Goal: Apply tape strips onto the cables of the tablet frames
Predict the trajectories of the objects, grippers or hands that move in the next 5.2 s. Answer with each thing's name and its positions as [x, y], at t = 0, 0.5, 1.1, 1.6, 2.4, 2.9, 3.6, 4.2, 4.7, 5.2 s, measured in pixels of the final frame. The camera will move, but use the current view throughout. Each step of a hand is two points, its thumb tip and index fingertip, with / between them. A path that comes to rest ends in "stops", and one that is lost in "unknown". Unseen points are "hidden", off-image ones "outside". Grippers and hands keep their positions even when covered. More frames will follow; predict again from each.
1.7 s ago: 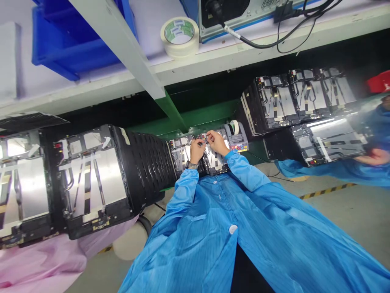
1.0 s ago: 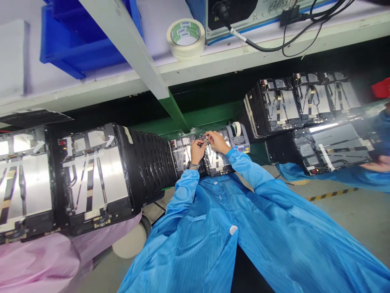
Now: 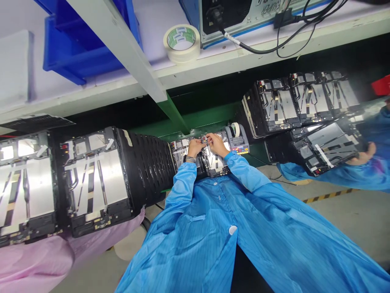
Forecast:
right hand: [211, 143]/[205, 137] [208, 144]/[207, 139] [207, 144]/[209, 145] [209, 143]/[210, 144] [210, 140]/[207, 136] [208, 144]/[209, 145] stops

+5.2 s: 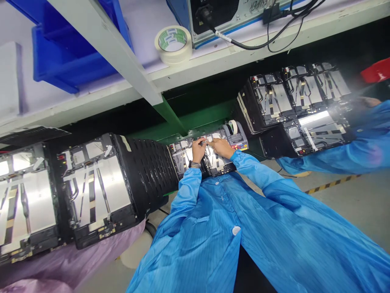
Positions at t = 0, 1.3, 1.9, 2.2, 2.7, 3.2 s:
tablet frame with silver back and cables: [216, 157] [219, 154] [217, 153] [217, 153] [189, 158] [187, 157]
left hand: [207, 142]/[206, 140] [206, 142]/[199, 139] [209, 155]/[201, 147] [218, 161]/[205, 152] [185, 163]/[174, 159] [191, 162]/[185, 158]
right hand: [214, 146]/[207, 142] [236, 158]/[235, 155] [233, 158]/[231, 155] [234, 159]/[233, 155] [203, 161]/[202, 158] [221, 163]/[221, 163]

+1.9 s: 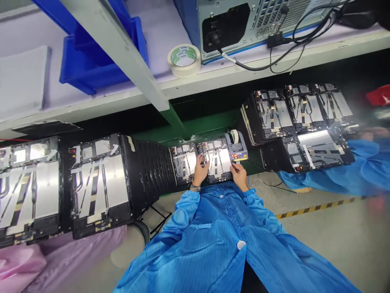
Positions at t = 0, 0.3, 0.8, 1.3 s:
tablet frame with silver back and cables: [216, 160] [217, 160] [189, 162] [187, 160]
left hand: [209, 161]/[202, 153] [217, 168]/[205, 157] [184, 167]/[174, 161] [190, 166]/[185, 161]
right hand: [231, 167]/[231, 163] [232, 167]/[232, 163] [202, 166]/[202, 163] [220, 170]/[219, 170]

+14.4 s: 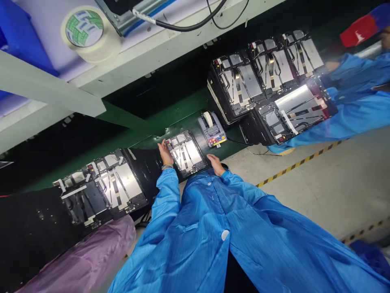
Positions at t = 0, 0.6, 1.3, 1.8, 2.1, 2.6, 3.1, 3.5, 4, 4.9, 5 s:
small white tape strip: [218, 146] [219, 147] [218, 147] [219, 146] [219, 147] [190, 116] [181, 117] [183, 114] [180, 125] stops
left hand: [158, 144]/[167, 139] [165, 152]/[175, 146] [165, 153]/[174, 148] [172, 151]/[165, 146] [192, 139]/[183, 131] [188, 139]/[182, 131] stops

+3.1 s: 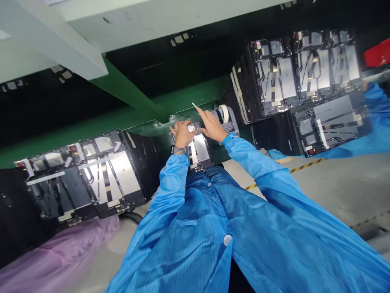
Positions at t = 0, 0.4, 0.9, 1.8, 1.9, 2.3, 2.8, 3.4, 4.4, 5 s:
small white tape strip: [195, 106] [198, 102] [192, 114] [191, 113] [191, 113] [198, 101] [203, 111] [175, 124] [177, 131] [175, 132]
left hand: [196, 131]/[193, 123] [196, 131]/[193, 123] [196, 131]/[192, 123] [196, 130]/[192, 124] [196, 130]/[192, 124] [196, 130]/[192, 124] [194, 128]/[189, 121] [176, 142]/[171, 137] [176, 138]/[174, 135] [175, 139]/[174, 136]
right hand: [197, 128]/[196, 107] [200, 124]/[199, 104] [199, 131]/[192, 119] [197, 132]/[192, 115] [196, 132]/[191, 115] [199, 124]/[200, 103] [201, 125]/[204, 111] [181, 136]/[172, 124] [183, 137]/[173, 131] [183, 138]/[172, 131]

